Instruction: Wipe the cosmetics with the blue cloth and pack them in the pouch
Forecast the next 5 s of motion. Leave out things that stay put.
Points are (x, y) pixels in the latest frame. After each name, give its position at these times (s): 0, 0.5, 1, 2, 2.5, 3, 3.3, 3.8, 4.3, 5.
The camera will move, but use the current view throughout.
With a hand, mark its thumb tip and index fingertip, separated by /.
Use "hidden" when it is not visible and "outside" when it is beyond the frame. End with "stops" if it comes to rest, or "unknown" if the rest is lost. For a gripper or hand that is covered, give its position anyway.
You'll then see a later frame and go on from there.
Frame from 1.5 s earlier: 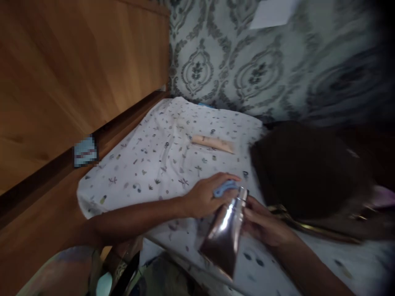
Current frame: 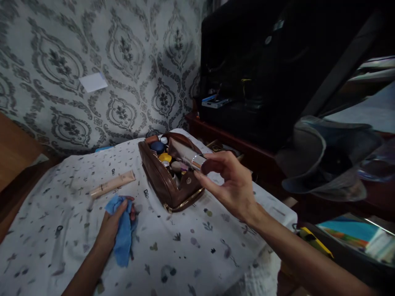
shiny rose-gold cosmetic tube: (188, 155) (173, 159) (172, 163) (169, 164) (171, 171) stops
peach cosmetic tube: (112, 184) (112, 184) (112, 184) (112, 184) (112, 184) (112, 184) (116, 183) (110, 188) (123, 204) (119, 206)
blue cloth: (122, 228) (125, 227) (124, 227) (124, 229) (123, 231) (118, 219) (105, 203) (106, 208) (118, 255) (125, 228)
left hand: (130, 197)/(131, 200) (134, 200)/(137, 202) (135, 201)/(137, 203) (136, 203)/(139, 205) (136, 204)/(139, 204) (118, 191)/(123, 190) (106, 187)/(107, 179) (109, 192)/(105, 194) (111, 233)/(116, 233) (123, 244)/(134, 221)
right hand: (195, 173)/(203, 160) (185, 173)/(183, 165) (180, 175)/(173, 162) (177, 172)/(181, 174) (181, 164)/(182, 170) (177, 175)/(173, 179) (142, 228)/(140, 236) (115, 202)/(112, 205) (121, 206)/(132, 185) (125, 201)/(120, 209)

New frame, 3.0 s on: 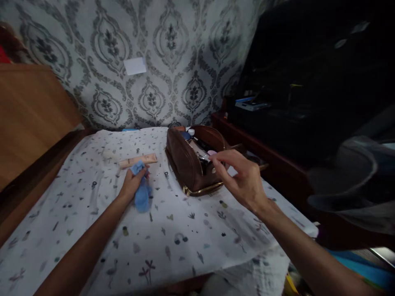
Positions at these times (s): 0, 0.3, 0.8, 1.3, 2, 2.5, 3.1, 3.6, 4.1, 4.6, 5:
peach cosmetic tube: (138, 160) (139, 161) (135, 164) (149, 178) (144, 179) (139, 198) (136, 186) (138, 189) (134, 188) (128, 185) (139, 184)
blue cloth: (141, 189) (129, 175) (130, 178) (144, 214) (154, 194) (130, 178) (115, 175) (138, 182) (126, 178) (148, 178) (129, 178)
left hand: (146, 166)/(147, 167) (133, 161)/(133, 155) (135, 166)/(131, 167) (141, 195)/(142, 198) (152, 206)/(161, 192) (126, 171)/(129, 172) (113, 169)/(114, 166) (136, 184)/(140, 181) (119, 174)/(120, 178) (145, 195)/(146, 194) (132, 183)/(127, 185)
right hand: (213, 160)/(207, 163) (170, 197)/(166, 203) (143, 174)/(139, 176) (148, 178)/(156, 165) (151, 175)/(145, 181) (133, 192)/(133, 192) (139, 190)/(144, 183) (139, 195)/(146, 184) (140, 192)/(144, 180) (140, 191)/(148, 186) (145, 183)/(148, 177)

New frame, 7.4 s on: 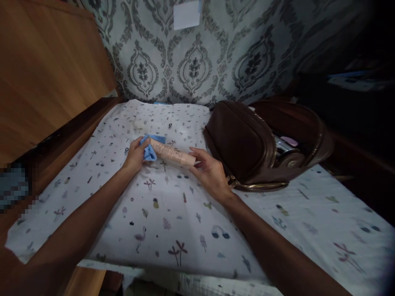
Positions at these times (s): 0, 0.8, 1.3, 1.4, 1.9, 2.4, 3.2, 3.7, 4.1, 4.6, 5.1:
peach cosmetic tube: (172, 154) (171, 152) (173, 155) (173, 153) (173, 154) (174, 153) (177, 161) (214, 150) (252, 149) (325, 122) (289, 111)
blue cloth: (150, 147) (148, 149) (149, 148) (149, 148) (150, 149) (150, 148) (165, 162) (177, 170) (214, 200) (346, 232) (333, 199)
left hand: (153, 137)/(148, 142) (151, 138)/(148, 143) (152, 138)/(150, 142) (151, 138)/(150, 142) (153, 138)/(151, 139) (153, 138)/(150, 142) (166, 154)/(167, 151) (183, 153)/(173, 163) (234, 185)/(225, 179) (377, 193)/(314, 189) (376, 163)/(313, 184)
right hand: (187, 165)/(187, 150) (187, 162)/(188, 153) (197, 149)/(191, 155) (185, 158)/(191, 153) (196, 148)/(193, 171) (191, 153)/(192, 160) (191, 158)/(192, 161) (218, 149)/(209, 152) (248, 170)/(232, 160) (327, 111)/(304, 118) (282, 107)/(278, 109)

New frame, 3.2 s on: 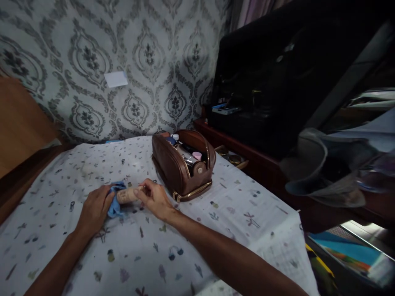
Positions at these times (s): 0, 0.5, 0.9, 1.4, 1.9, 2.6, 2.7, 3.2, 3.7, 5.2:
peach cosmetic tube: (125, 197) (140, 181) (157, 175) (187, 149) (182, 141) (176, 144) stops
blue cloth: (115, 201) (119, 208) (150, 223) (204, 210) (205, 191) (183, 216) (178, 216) (163, 210) (163, 211) (164, 214)
left hand: (114, 193)/(117, 190) (121, 190)/(116, 202) (157, 204)/(160, 199) (196, 186)/(194, 189) (204, 167)/(200, 183) (183, 193)/(179, 205) (178, 194)/(175, 205) (162, 191)/(163, 200) (161, 193)/(161, 202) (164, 197)/(163, 206)
right hand: (134, 190)/(138, 191) (139, 181)/(141, 182) (153, 192)/(151, 185) (180, 145)/(181, 147) (176, 140)/(178, 140) (171, 140)/(175, 143) (170, 139)/(175, 144) (170, 142)/(175, 145) (171, 136)/(177, 140) (173, 136)/(178, 141)

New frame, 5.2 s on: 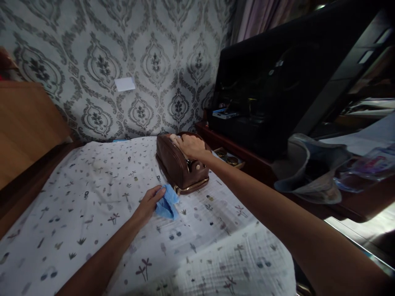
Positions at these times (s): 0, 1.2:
blue cloth: (167, 202) (152, 189)
left hand: (167, 188)/(166, 196) (151, 176)/(150, 184)

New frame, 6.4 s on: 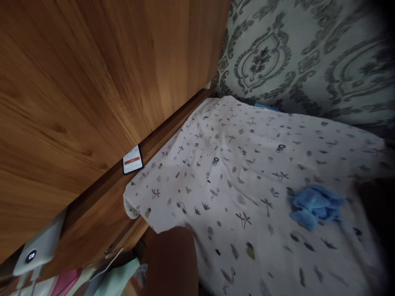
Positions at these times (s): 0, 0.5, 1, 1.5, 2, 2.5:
brown leather pouch: (378, 218) (378, 218) (378, 218) outside outside outside

